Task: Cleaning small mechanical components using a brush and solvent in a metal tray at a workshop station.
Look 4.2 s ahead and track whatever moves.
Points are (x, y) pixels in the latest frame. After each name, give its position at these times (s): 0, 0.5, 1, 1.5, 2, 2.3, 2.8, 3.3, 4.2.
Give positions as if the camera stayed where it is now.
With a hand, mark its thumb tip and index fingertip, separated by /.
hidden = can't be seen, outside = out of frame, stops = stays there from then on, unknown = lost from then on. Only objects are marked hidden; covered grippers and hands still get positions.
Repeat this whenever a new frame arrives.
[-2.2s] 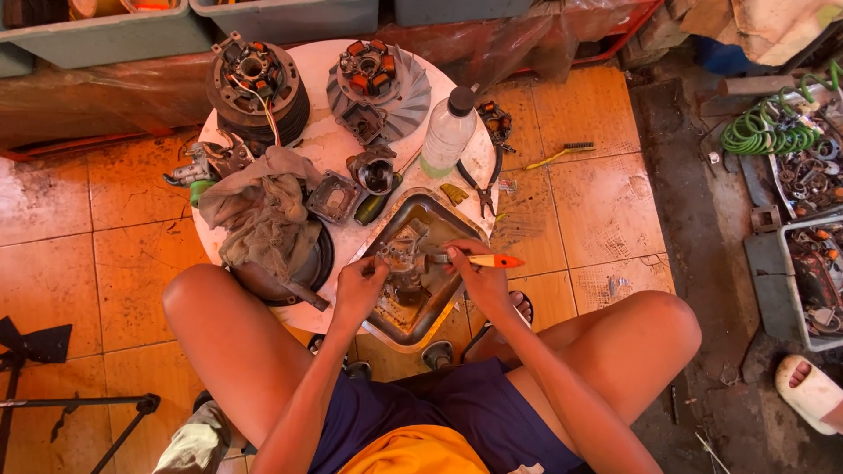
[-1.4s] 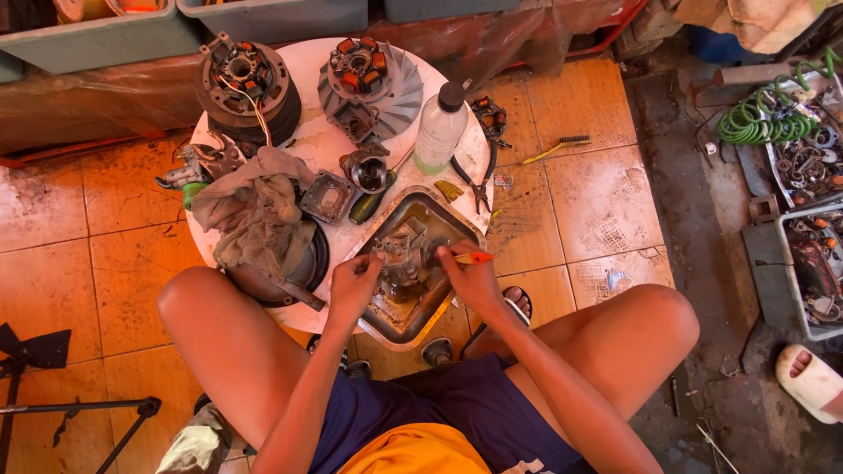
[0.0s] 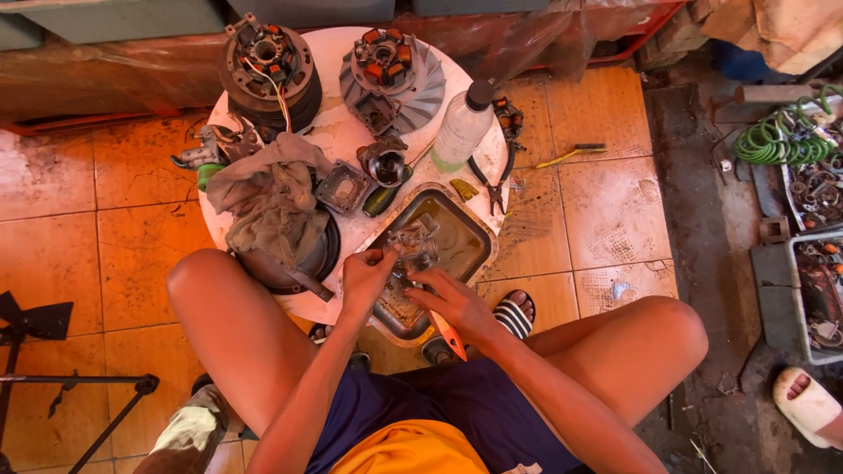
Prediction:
orange-handled paintbrush: (441, 324) (436, 324) (441, 323) (442, 325) (437, 326) (437, 328) (447, 331) (485, 294) (473, 286)
left hand: (396, 253)/(391, 262) (394, 250)/(393, 261) (393, 250)/(392, 263) (393, 250)/(392, 261) (397, 250)/(393, 263) (395, 252)/(394, 264) (394, 250)/(395, 263) (391, 256)/(391, 266) (386, 268)/(385, 279)
right hand: (422, 304)/(405, 290) (418, 306)/(404, 297) (423, 305)/(410, 296) (425, 306)/(412, 296) (422, 310)/(407, 299) (421, 317)/(409, 306) (422, 305)/(413, 294) (463, 268)/(455, 268) (448, 279)/(443, 276)

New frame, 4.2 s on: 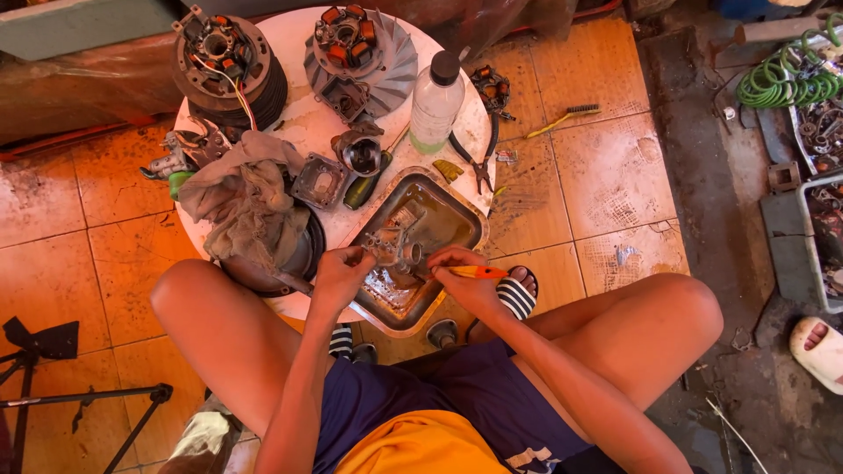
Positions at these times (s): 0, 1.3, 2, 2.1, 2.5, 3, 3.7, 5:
orange-handled paintbrush: (461, 271) (458, 268) (454, 263) (456, 262) (461, 253) (469, 239) (445, 264) (434, 256)
small metal carburetor body: (393, 254) (394, 263) (380, 269) (381, 270) (388, 269) (388, 261) (385, 268) (379, 268)
left hand: (371, 261)/(373, 272) (377, 266)/(374, 256) (361, 267)/(363, 252) (359, 271)/(365, 255) (369, 270)/(380, 254) (362, 272)/(372, 251) (357, 283)/(368, 260) (358, 281)/(367, 256)
right hand: (435, 266)/(428, 264) (439, 257)/(429, 255) (433, 259)/(424, 255) (440, 254)/(430, 250) (447, 244)/(438, 241) (454, 236)/(456, 231) (415, 260)/(416, 257) (416, 258)/(408, 258)

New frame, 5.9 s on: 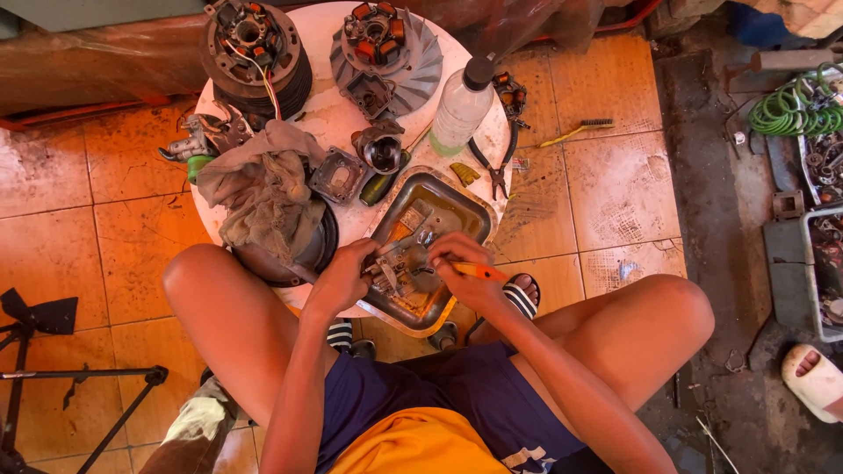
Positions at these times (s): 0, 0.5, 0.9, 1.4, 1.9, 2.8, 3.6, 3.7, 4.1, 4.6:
orange-handled paintbrush: (464, 269) (455, 276) (461, 277) (474, 256) (455, 262) (472, 254) (459, 258) (454, 262) (454, 257) (468, 249)
right hand: (438, 255)/(429, 256) (434, 269)/(426, 269) (434, 268)/(424, 270) (448, 239)/(435, 246) (431, 246)/(421, 258) (450, 235)/(439, 237) (431, 244)/(424, 258) (428, 244)/(422, 256) (431, 240)/(425, 254) (451, 229)/(438, 243)

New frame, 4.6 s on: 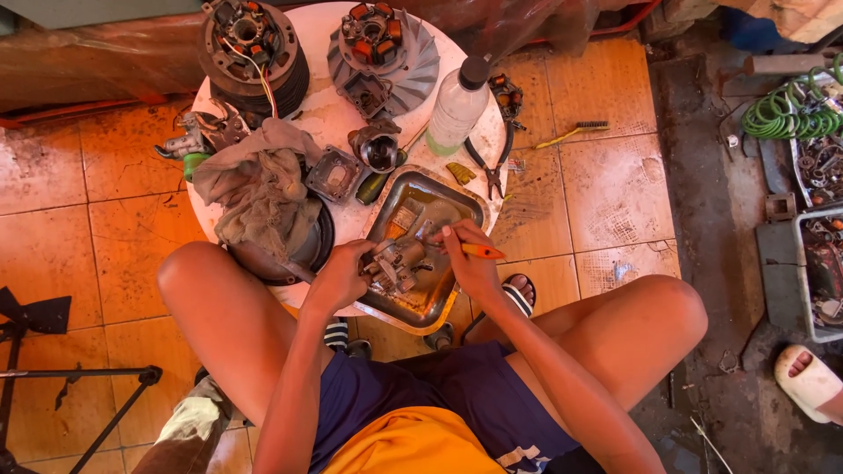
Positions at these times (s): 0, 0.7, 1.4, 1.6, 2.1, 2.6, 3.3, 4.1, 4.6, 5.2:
orange-handled paintbrush: (464, 248) (452, 258) (445, 238) (441, 235) (422, 239) (417, 229) (430, 225) (444, 242) stops
right hand: (446, 228)/(434, 241) (423, 243)/(417, 259) (422, 228)/(412, 248) (413, 224)/(407, 246) (392, 229)/(393, 247) (390, 221)/(393, 248) (408, 211)/(407, 236) (427, 226)/(419, 247) (414, 228)/(409, 253) (426, 226)/(423, 251)

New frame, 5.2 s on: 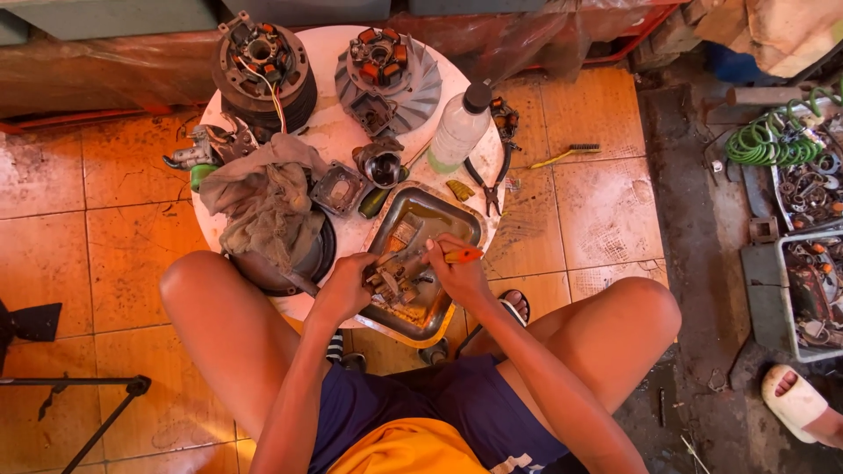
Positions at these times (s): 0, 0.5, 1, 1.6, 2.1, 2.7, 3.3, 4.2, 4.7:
orange-handled paintbrush: (447, 258) (449, 259) (465, 248) (438, 254) (440, 255) (453, 261) (449, 249) (442, 247) (452, 251)
right hand: (427, 240)/(424, 264) (425, 244)/(419, 269) (443, 226)/(432, 247) (420, 238)/(417, 257) (421, 239)/(420, 263) (435, 243)/(434, 266) (429, 234)/(427, 259) (426, 226)/(431, 254) (443, 230)/(439, 254)

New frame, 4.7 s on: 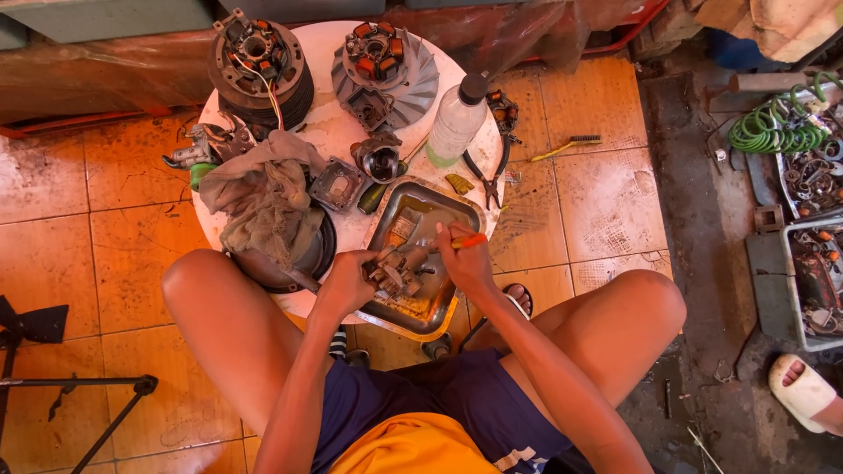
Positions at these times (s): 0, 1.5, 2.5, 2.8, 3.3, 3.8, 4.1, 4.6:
orange-handled paintbrush: (450, 245) (452, 253) (456, 250) (454, 254) (445, 252) (442, 247) (465, 232) (471, 242)
small metal carburetor body: (395, 271) (396, 272) (394, 273) (393, 272) (394, 274) (396, 271) (398, 272) (410, 252)
left hand: (371, 288)/(383, 265) (374, 287)/(383, 264) (374, 287)/(381, 261) (374, 286)/(382, 260) (371, 287)/(383, 264) (380, 287)/(384, 262) (386, 287)/(386, 264) (408, 260)/(401, 253)
right hand: (441, 225)/(437, 249) (439, 232)/(432, 256) (443, 228)/(434, 253) (434, 236)/(427, 259) (423, 236)/(420, 265) (430, 230)/(427, 254) (453, 217)/(452, 224) (442, 225)/(440, 251)

